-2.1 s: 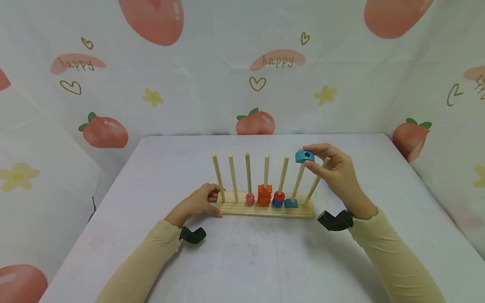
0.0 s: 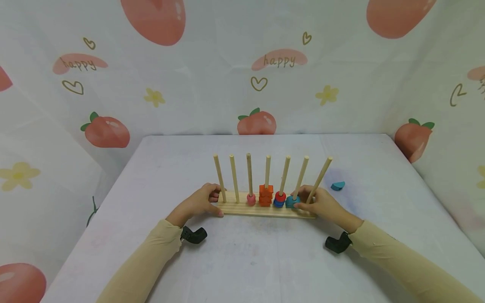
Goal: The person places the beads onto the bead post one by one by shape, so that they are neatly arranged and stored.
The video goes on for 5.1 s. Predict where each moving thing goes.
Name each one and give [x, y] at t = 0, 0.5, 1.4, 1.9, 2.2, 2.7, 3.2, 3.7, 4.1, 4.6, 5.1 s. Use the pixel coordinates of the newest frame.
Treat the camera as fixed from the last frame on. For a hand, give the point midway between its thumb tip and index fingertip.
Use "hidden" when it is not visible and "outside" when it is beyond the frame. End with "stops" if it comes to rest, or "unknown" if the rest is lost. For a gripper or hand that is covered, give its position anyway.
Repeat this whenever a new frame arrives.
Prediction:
teal semicircular wooden bead: [338, 185] [338, 185] [338, 185] [338, 185] [338, 185] [341, 180] [338, 171] [339, 156] [350, 142] [331, 142] [313, 151]
right hand: [293, 205] [293, 201] [337, 176] [335, 187] [334, 189] [336, 181] [334, 174] [336, 158] [348, 146] [331, 143] [311, 151]

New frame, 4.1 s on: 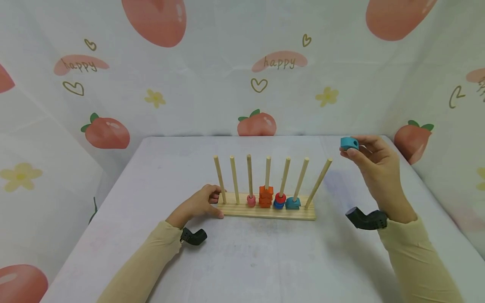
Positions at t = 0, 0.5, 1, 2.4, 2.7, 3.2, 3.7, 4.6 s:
teal semicircular wooden bead: [349, 144] [331, 144] [313, 152] [304, 165] [302, 174] [296, 193] [294, 199] [294, 199]
right hand: [348, 147] [331, 145] [311, 152] [302, 166] [300, 176] [295, 195] [294, 201] [293, 202]

